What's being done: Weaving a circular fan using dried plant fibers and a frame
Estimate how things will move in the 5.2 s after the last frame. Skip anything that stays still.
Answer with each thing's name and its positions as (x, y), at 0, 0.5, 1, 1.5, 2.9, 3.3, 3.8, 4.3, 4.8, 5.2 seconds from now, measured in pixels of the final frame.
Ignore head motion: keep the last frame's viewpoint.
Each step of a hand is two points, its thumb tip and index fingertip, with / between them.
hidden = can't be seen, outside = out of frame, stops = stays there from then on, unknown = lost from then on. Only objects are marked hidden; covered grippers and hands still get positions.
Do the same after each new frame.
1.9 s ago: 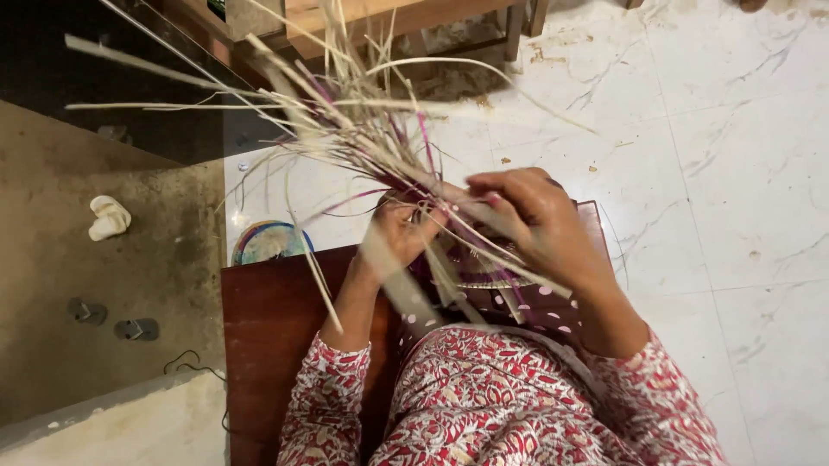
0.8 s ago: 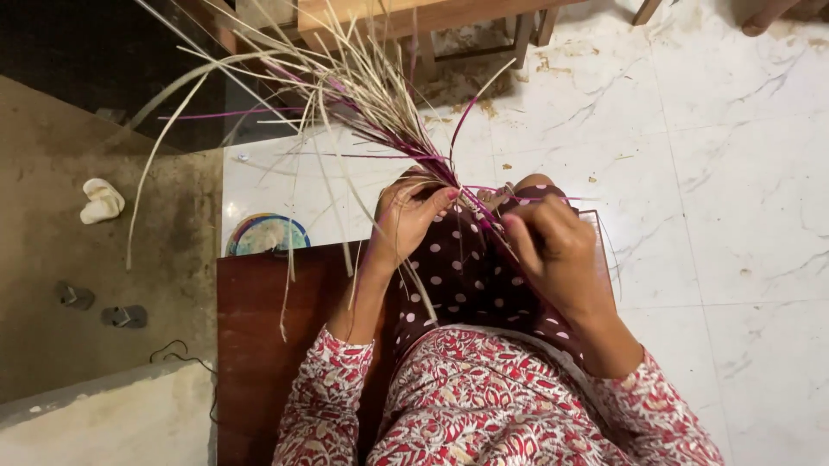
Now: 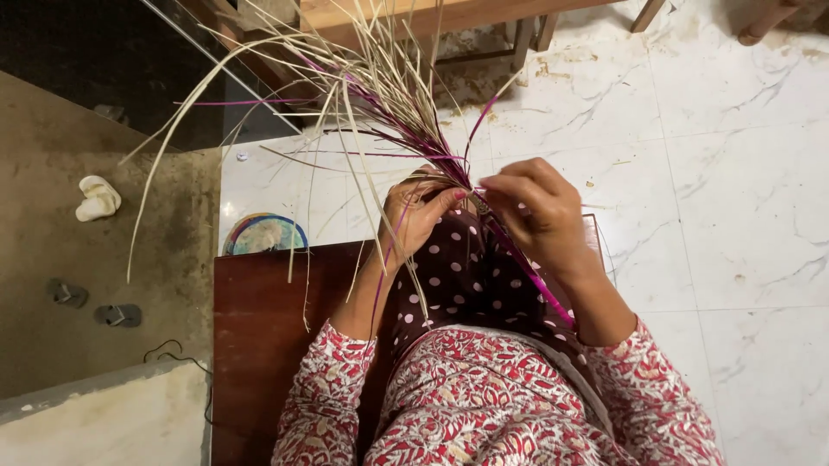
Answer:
left hand: (465, 187)/(463, 195) (444, 199)/(450, 202) (447, 211)/(454, 215) (460, 190)/(459, 189) (472, 195)/(469, 201) (468, 181)/(467, 177) (465, 187)/(467, 189) (464, 187)/(466, 199) (480, 199)/(479, 212) (474, 199)/(478, 204)
right hand: (485, 187)/(483, 181) (445, 186)/(447, 183) (458, 188)/(464, 182) (478, 242)/(479, 245) (484, 186)/(487, 189) (471, 239)/(472, 236) (472, 205)/(469, 211) (496, 188)/(493, 185) (501, 158)/(498, 155) (512, 152)/(518, 174)

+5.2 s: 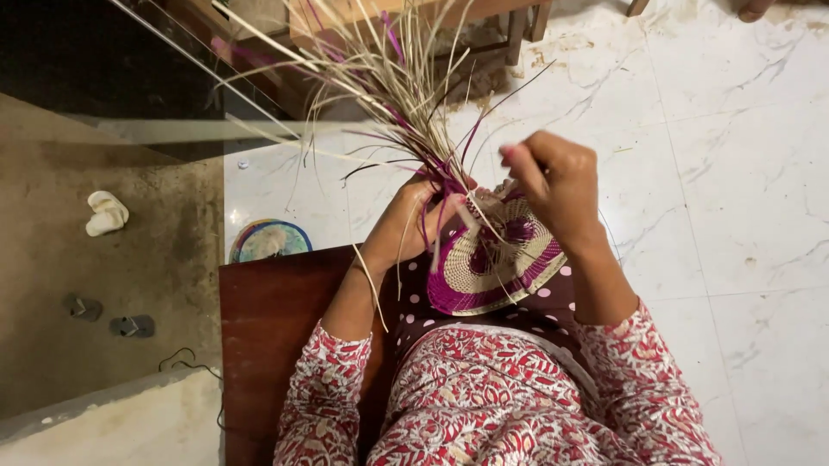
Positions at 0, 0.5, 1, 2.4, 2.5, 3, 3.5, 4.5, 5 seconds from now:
purple and cream woven fan with loose fiber ends: (477, 205) (477, 209) (471, 215) (472, 219) (471, 220) (446, 253) (444, 287) (459, 294) (432, 294)
left hand: (465, 199)/(470, 204) (468, 200)/(473, 207) (463, 198)/(473, 199) (476, 217)/(481, 212) (466, 237)/(460, 237) (449, 249)/(459, 236) (429, 275)/(431, 254) (446, 274)/(445, 275) (443, 293)/(440, 282)
right hand: (500, 150)/(509, 171) (494, 186)/(492, 193) (477, 236)/(472, 232) (482, 220)/(480, 225) (481, 219)/(475, 221) (457, 301)/(444, 310) (482, 276)/(472, 273) (484, 324)/(493, 316) (399, 299)/(394, 296)

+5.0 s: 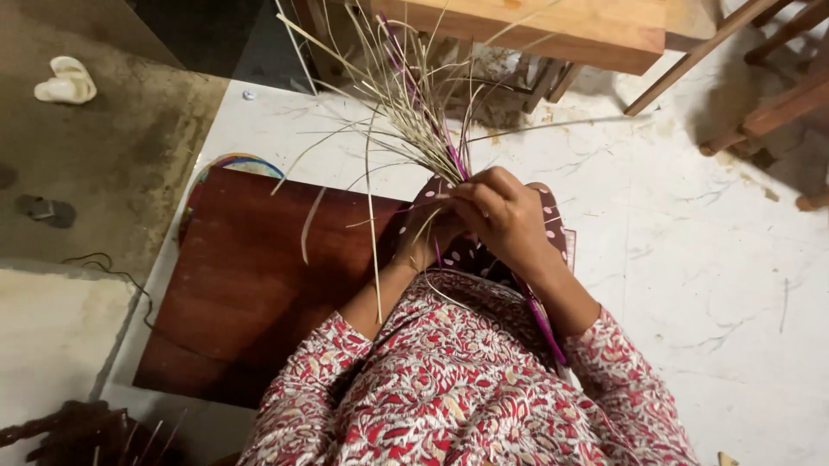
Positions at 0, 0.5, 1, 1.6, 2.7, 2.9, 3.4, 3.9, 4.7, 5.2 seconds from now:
purple and cream woven fan with loose fiber ends: (474, 211) (482, 223) (481, 213) (485, 171) (519, 133) (517, 146) (521, 158) (525, 155) (541, 151) (534, 142)
left hand: (474, 220)/(474, 211) (469, 207)/(468, 214) (466, 196)/(461, 207) (480, 156)/(471, 168) (528, 120)/(516, 133) (524, 121)/(513, 128) (523, 134)/(516, 140) (522, 145)/(522, 137) (536, 135)/(531, 132) (531, 129)/(522, 134)
right hand: (454, 198)/(454, 191) (476, 270)/(482, 267) (477, 240)/(471, 246) (469, 201)/(466, 199) (531, 136)/(533, 136) (524, 141)/(525, 142) (529, 151)/(527, 149) (509, 157)/(515, 168) (560, 111)/(554, 126) (534, 155)/(532, 161)

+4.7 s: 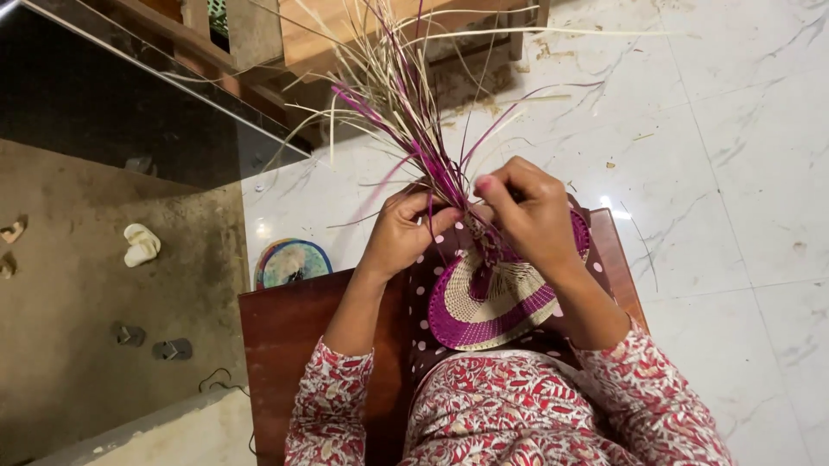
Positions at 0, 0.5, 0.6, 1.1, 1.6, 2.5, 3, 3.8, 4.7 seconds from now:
purple and cream woven fan with loose fiber ends: (478, 230) (465, 225) (465, 223) (464, 227) (465, 227) (463, 230) (459, 227) (466, 229) (469, 232)
left hand: (466, 212)/(459, 210) (460, 204)/(454, 209) (461, 206)/(454, 205) (459, 215)/(459, 212) (456, 217)/(458, 212) (463, 219)/(443, 244) (447, 213)/(447, 222) (465, 218)/(450, 237) (457, 230)/(466, 227)
right hand: (476, 179)/(480, 195) (464, 253)/(467, 257) (462, 262)/(460, 263) (472, 234)/(478, 236) (477, 244)/(479, 239) (465, 218)/(459, 224) (481, 229)/(478, 231) (473, 243)/(472, 238) (482, 221)/(481, 216)

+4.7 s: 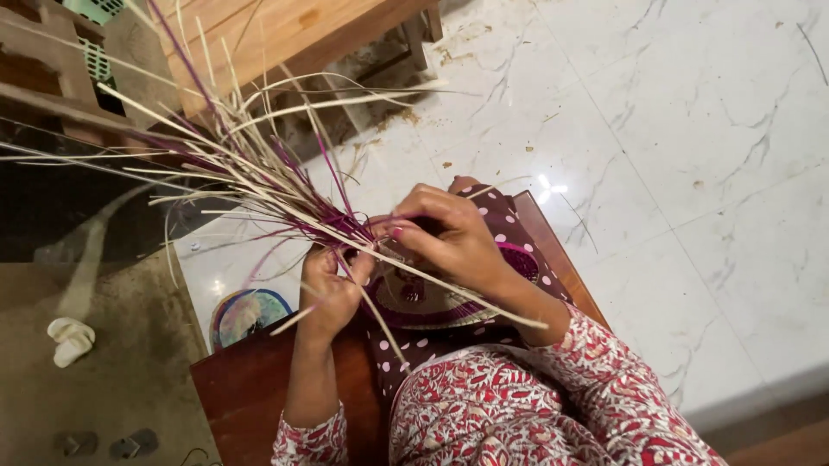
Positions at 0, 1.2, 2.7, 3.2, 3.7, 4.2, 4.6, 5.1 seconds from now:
purple and cream woven fan with loose fiber ends: (385, 246) (384, 259) (366, 239) (374, 252) (366, 246) (367, 245) (364, 247) (372, 243)
left hand: (376, 247)/(385, 241) (362, 249)/(352, 246) (357, 240)/(350, 228) (369, 251)/(357, 241) (357, 251)/(355, 244) (349, 242)/(349, 240) (349, 242)/(352, 228) (362, 254)/(358, 242)
right hand: (390, 234)/(388, 229) (440, 264)/(449, 261) (582, 246)/(561, 252) (370, 269)/(375, 269) (347, 241)/(348, 240) (375, 274)/(377, 272) (380, 267)/(370, 261) (341, 267)/(331, 265)

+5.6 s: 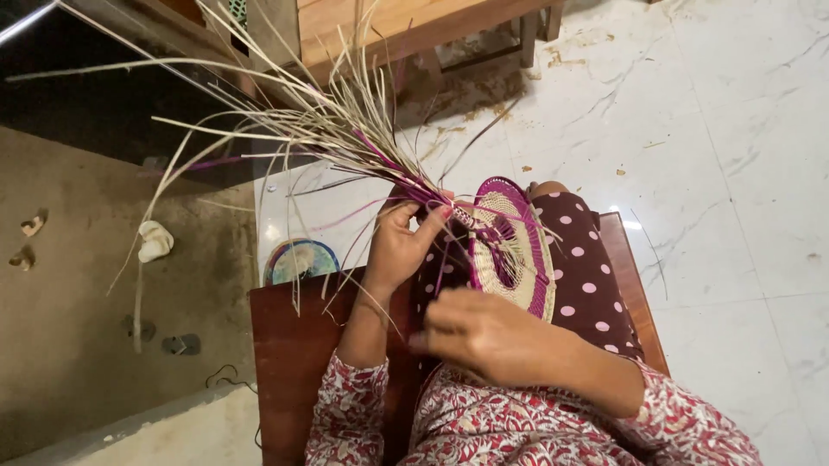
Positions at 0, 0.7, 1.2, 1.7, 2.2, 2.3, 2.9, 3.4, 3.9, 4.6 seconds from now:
purple and cream woven fan with loose fiber ends: (464, 217) (466, 226) (468, 229) (470, 230) (467, 229) (466, 232) (466, 233) (467, 234) (464, 240) (464, 282)
left hand: (447, 211)/(444, 233) (454, 217)/(461, 206) (457, 225)/(467, 217) (446, 244)/(453, 228) (454, 222)/(461, 210) (449, 222)/(459, 211) (461, 227)/(467, 217) (457, 227)/(467, 219) (427, 251)/(422, 242) (437, 281)/(446, 265)
right hand: (426, 346)/(414, 340) (473, 263)/(475, 267) (472, 254)/(475, 253) (464, 230)/(466, 217) (481, 260)/(474, 250) (482, 246)/(478, 231) (469, 223)/(462, 229) (476, 265)/(481, 264) (471, 242)/(475, 251) (499, 287)/(486, 269)

